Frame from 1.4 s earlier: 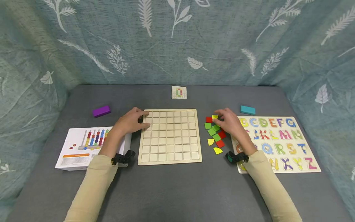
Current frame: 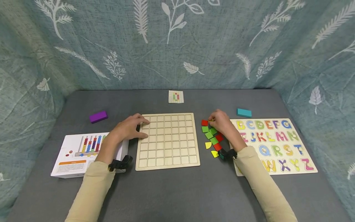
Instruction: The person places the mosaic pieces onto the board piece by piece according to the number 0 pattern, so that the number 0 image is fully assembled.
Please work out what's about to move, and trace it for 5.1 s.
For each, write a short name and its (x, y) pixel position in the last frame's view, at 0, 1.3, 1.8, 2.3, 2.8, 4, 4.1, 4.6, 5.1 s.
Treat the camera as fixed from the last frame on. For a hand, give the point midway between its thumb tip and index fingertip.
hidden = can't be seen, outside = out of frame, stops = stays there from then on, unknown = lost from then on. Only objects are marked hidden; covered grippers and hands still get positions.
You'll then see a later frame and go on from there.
yellow quarter-circle tile: hidden (175, 113) (170, 116) (166, 116) (161, 121) (160, 125) stops
right hand: (201, 122) (166, 114) (161, 117) (156, 118) (152, 123) (155, 126) (157, 126) (204, 126) (207, 125)

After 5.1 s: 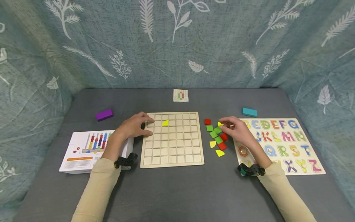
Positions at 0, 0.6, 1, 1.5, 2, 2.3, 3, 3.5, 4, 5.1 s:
yellow quarter-circle tile: (220, 125) (220, 125) (220, 125) (218, 124) (217, 122) (217, 122) (217, 122) (218, 122) (206, 119) (177, 122)
right hand: (211, 124) (212, 125) (211, 125) (211, 123) (209, 122) (208, 122) (208, 123) (208, 122) (196, 121) (169, 123)

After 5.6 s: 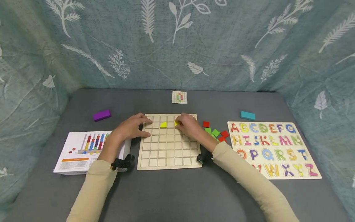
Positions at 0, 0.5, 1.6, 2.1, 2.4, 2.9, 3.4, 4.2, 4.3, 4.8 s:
right hand: (168, 125) (168, 126) (206, 132) (214, 135) (213, 137) (213, 142) (211, 146) (214, 148) stops

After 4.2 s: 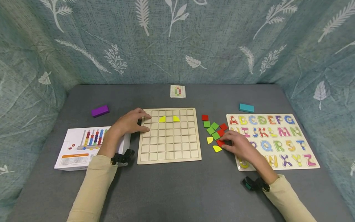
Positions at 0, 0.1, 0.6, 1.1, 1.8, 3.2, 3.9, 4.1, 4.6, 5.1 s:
red square tile: (220, 142) (220, 142) (221, 143) (224, 140) (179, 117) (169, 119) stops
right hand: (212, 143) (212, 143) (212, 143) (213, 140) (171, 118) (177, 123) (218, 128) (216, 127) stops

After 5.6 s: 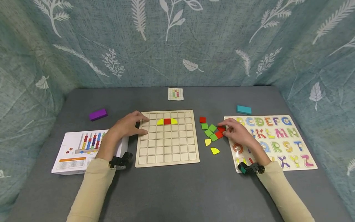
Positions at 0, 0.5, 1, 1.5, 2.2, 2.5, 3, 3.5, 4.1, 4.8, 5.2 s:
red square tile: (222, 129) (222, 129) (222, 129) (222, 128) (184, 127) (176, 127) stops
right hand: (212, 128) (212, 128) (212, 128) (212, 128) (175, 128) (167, 128) (166, 129) (166, 128) (176, 123) (192, 120) (193, 120)

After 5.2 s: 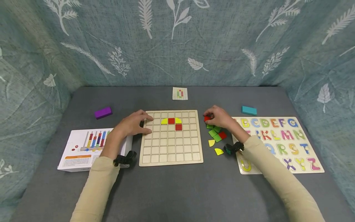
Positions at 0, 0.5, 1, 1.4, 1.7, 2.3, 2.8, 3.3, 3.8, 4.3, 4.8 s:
red square tile: (207, 118) (207, 118) (198, 123) (183, 133) (182, 134) stops
right hand: (197, 119) (197, 119) (188, 125) (175, 135) (173, 136) (170, 136) (171, 135) (174, 137) (208, 128) (213, 131) (213, 134)

